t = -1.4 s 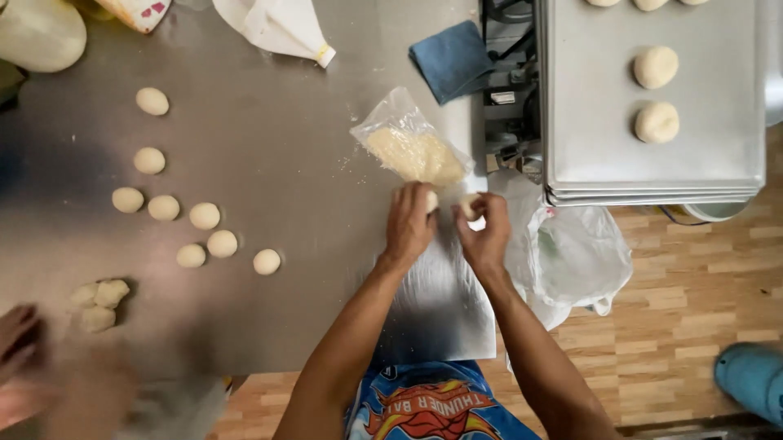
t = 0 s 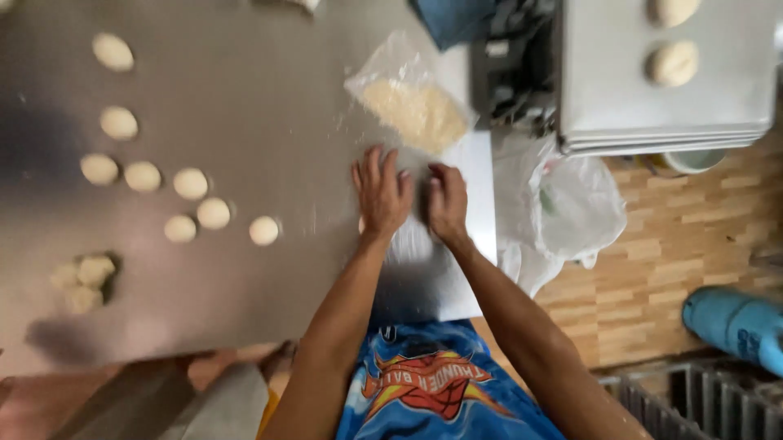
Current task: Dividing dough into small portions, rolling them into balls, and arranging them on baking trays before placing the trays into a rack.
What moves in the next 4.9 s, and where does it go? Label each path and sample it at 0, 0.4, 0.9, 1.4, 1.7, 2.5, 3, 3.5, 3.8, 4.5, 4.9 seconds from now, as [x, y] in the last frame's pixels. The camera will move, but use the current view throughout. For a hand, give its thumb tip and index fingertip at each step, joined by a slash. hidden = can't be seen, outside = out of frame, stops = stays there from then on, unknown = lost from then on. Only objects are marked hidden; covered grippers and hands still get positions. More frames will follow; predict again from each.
pale dough ball: [365, 225] [384, 240] outside outside outside outside outside stops
pale dough ball: hidden [450, 253] [715, 92] outside outside outside outside stops
pale dough ball: [264, 230] [264, 230] hidden hidden hidden hidden hidden [271, 238] [256, 239] [362, 219] [448, 167]
pale dough ball: [190, 183] [190, 183] [190, 183] [190, 183] [190, 183] [190, 183] [190, 183] [190, 183] [190, 183] [258, 174] [418, 146]
left hand: [403, 173]/[393, 151] [388, 242]/[384, 231] outside outside outside outside [475, 47]/[492, 51] [273, 232]/[265, 232] [196, 226]/[176, 214] [276, 181]/[242, 169] [424, 160]/[421, 128]
right hand: [437, 180]/[434, 164] [455, 266]/[458, 241] [709, 106]/[729, 79] outside outside outside outside [490, 254]/[477, 245] [364, 282]/[358, 270] [348, 223]/[347, 211] [438, 176]/[450, 160]

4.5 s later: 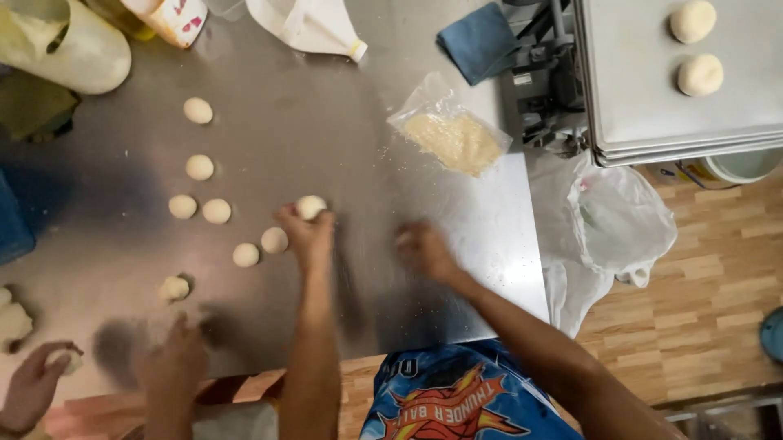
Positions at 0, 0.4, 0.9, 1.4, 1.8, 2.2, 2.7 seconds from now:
pale dough ball: [405, 241] [482, 188] [533, 247] [491, 254] [489, 263] [489, 269] outside
pale dough ball: [311, 208] [452, 171] [446, 218] [418, 247] [424, 252] [428, 255] [649, 51]
left hand: [326, 212]/[298, 204] [459, 183]/[454, 155] [443, 219]/[445, 199] [433, 233]/[420, 210] [449, 201]/[442, 180] [430, 260]/[423, 246] [655, 50]/[645, 14]
right hand: [393, 246]/[391, 235] [474, 197]/[483, 182] [531, 243]/[529, 228] [489, 243]/[501, 209] [477, 199]/[471, 186] [487, 276]/[486, 257] outside

